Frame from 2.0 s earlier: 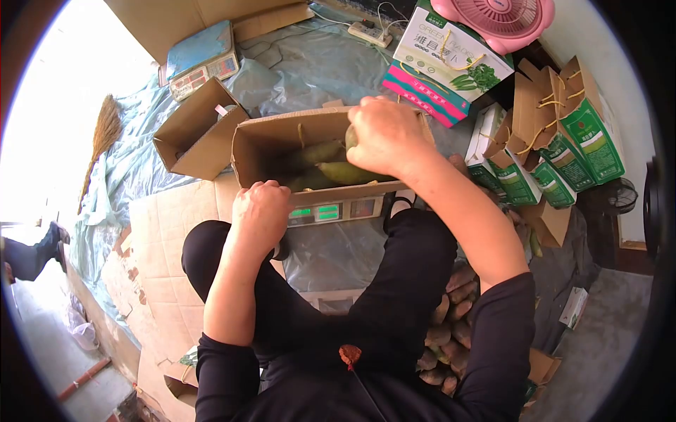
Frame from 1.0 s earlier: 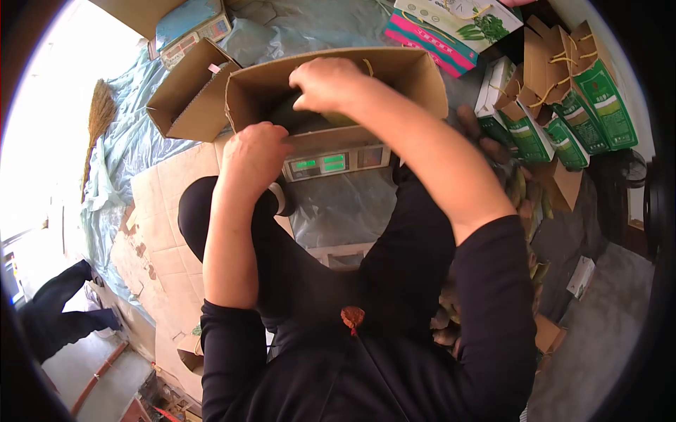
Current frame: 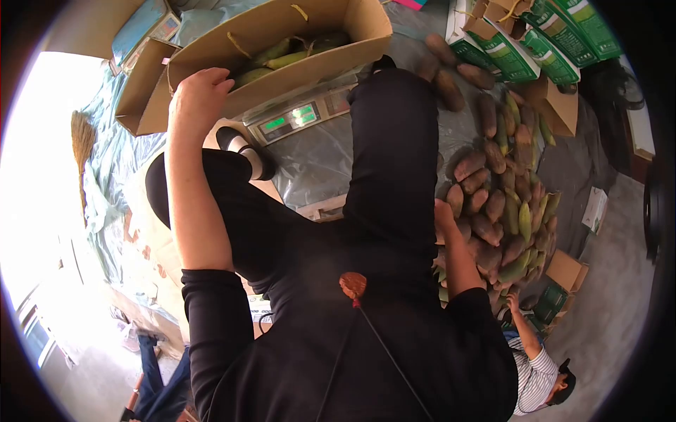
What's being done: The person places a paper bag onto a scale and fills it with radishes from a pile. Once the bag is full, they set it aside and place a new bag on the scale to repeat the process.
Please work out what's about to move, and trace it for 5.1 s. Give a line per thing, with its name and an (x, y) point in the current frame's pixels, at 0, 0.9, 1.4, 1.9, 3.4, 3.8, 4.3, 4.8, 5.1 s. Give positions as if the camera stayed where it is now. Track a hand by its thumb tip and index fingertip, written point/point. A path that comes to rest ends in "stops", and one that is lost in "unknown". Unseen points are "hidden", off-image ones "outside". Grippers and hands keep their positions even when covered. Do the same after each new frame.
paper bag with yellow rope handles: (280, 55) (284, 54) (290, 48) (283, 49) (270, 45) (295, 46) (280, 52) (270, 47) (260, 47)
long green radish: hidden (424, 247) (424, 247) (424, 247) (407, 246) (418, 251) (476, 243) (525, 55) outside
left hand: (228, 82)/(225, 73) (227, 82)/(221, 73) (227, 76)/(224, 68) (226, 74)/(221, 67) (203, 71)/(204, 65) (230, 68)/(230, 58) (245, 75)/(245, 64) (234, 85)/(232, 72) (236, 86)/(235, 73)
right hand: (427, 205)/(425, 205) (462, 233)/(460, 232) (410, 254)/(409, 254) (427, 251)/(425, 246) (422, 258)/(412, 257) (439, 258)/(431, 260) (482, 239)/(496, 243) (546, 64)/(575, 58) outside

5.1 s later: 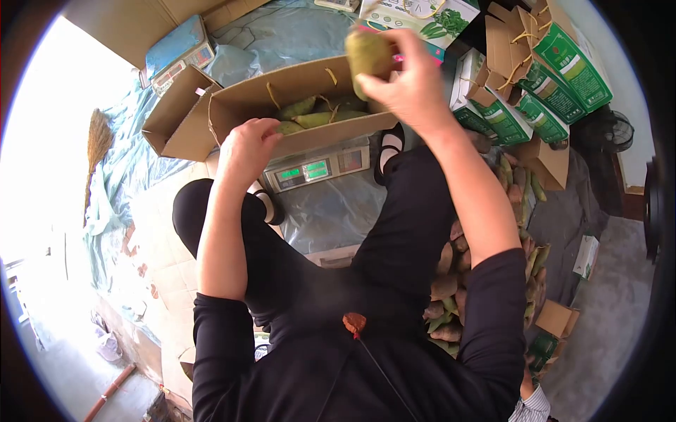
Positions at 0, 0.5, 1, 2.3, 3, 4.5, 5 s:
paper bag with yellow rope handles: (301, 108) (306, 105) (312, 111) (308, 107) (301, 107) (217, 300) (215, 300)
long green radish: (370, 61) (320, 102) (329, 98) stops
left hand: (276, 138)/(276, 125) (276, 127)/(275, 116) (267, 117)/(266, 105) (226, 99)/(204, 88) (222, 130)/(214, 138) (188, 342)/(185, 346) (162, 322)/(160, 325)
right hand: (365, 75)/(381, 43) (315, 98)/(321, 68) (400, 75)/(406, 69) (389, 90)/(403, 88) (389, 88)/(400, 84) (192, 233)/(198, 230) (359, 79)/(358, 79)

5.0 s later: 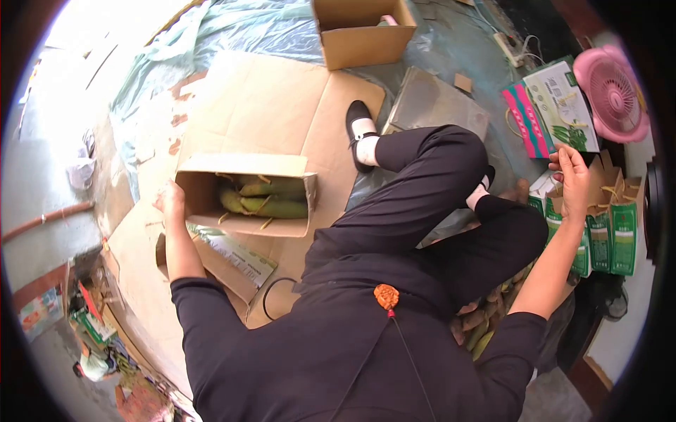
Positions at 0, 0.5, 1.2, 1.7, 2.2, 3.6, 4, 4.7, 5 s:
paper bag with yellow rope handles: (624, 227) (624, 227) (624, 227) (624, 227) (624, 227) (616, 217) (533, 137) (481, 122) (490, 129)
left hand: (174, 181)/(168, 182) (338, 186)/(334, 167) (293, 205)/(292, 198) (320, 192)/(319, 197) (541, 139)/(547, 134) (520, 153)/(544, 130) (522, 165)/(544, 155) (460, 134)/(465, 123) (464, 139)/(468, 129)
right hand: (562, 150)/(555, 145) (563, 244)/(561, 240) (502, 271)/(501, 270) (535, 244)/(534, 240) (607, 223)/(610, 224) unknown

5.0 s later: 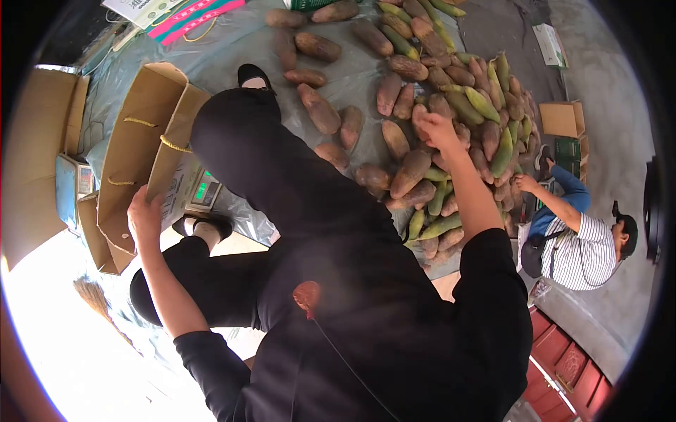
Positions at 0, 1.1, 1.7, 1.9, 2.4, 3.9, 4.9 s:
green radish: (435, 174) (435, 174) (448, 182) (448, 181) (434, 175) (174, 90) (174, 90)
right hand: (421, 122)/(419, 120) (418, 148)/(425, 149) (427, 174)/(422, 169) (426, 173)/(422, 169) (435, 173)/(431, 166) (292, 65)/(292, 57) (435, 196)/(435, 202)

